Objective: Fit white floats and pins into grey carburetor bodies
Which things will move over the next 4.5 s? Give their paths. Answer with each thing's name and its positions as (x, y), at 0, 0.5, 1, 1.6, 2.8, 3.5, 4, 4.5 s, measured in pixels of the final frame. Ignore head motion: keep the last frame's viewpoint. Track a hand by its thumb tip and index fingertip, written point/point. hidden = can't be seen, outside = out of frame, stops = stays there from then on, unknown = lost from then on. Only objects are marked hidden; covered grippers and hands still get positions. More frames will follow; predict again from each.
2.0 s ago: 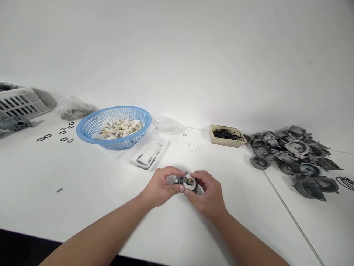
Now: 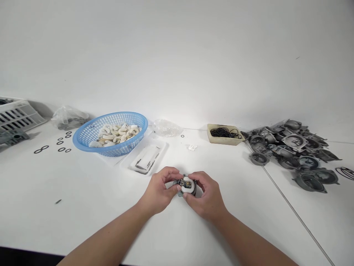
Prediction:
left hand: (180, 185)/(178, 173) (180, 185)/(177, 173) (180, 185)/(178, 172) (180, 185)/(178, 172) (181, 199)/(184, 174) (181, 194)/(185, 174) stops
right hand: (188, 193)/(188, 179) (188, 193)/(189, 179) (188, 193)/(188, 178) (188, 193)/(188, 176) (187, 197)/(189, 173) (186, 201)/(185, 171) stops

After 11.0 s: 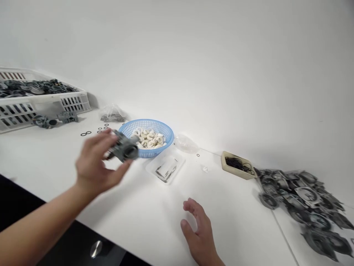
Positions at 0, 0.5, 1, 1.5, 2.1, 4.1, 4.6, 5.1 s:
right hand: (186, 219)/(189, 201) (209, 210)/(209, 188) (213, 200)/(209, 193) (208, 202)/(204, 194) (200, 206)/(204, 187) (196, 204)/(198, 190) stops

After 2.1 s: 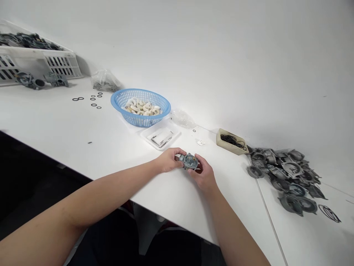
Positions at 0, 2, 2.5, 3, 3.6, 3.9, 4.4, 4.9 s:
grey carburetor body: (189, 162) (187, 163) (186, 163) (185, 163) (188, 162) (189, 163) (198, 163) (198, 163)
white plastic float: hidden hidden hidden hidden (196, 143) (194, 151) (204, 166) (200, 166)
right hand: (189, 168)/(194, 155) (186, 166)/(189, 157) (186, 167)/(188, 156) (185, 168)/(188, 156) (184, 168)/(192, 153) (196, 162)/(200, 151) (205, 172)/(206, 162) (196, 172)/(199, 167)

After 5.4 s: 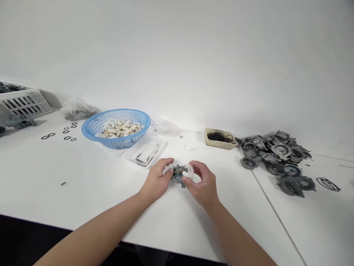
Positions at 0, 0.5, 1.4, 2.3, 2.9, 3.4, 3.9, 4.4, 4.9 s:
white plastic float: (188, 171) (182, 173) stops
left hand: (171, 168)/(174, 160) (170, 172)/(177, 165) (172, 172)/(176, 165) (171, 172)/(177, 167) (171, 172)/(177, 167) (170, 171)/(173, 164) (139, 156)/(145, 155) (138, 161)/(144, 162) (138, 159)/(143, 160)
right hand: (186, 177)/(190, 164) (180, 178)/(182, 164) (181, 178)/(177, 166) stops

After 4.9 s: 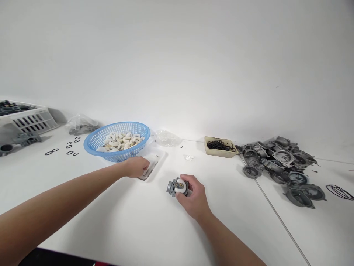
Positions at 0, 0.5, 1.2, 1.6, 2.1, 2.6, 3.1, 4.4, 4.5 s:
left hand: (138, 171)/(143, 172) (143, 161)/(146, 163) (169, 189)/(171, 195) (170, 189)/(170, 197) (169, 188)/(169, 196) (169, 191)/(176, 193) (171, 191)/(175, 195) (173, 190)/(176, 180) (172, 189)/(174, 180)

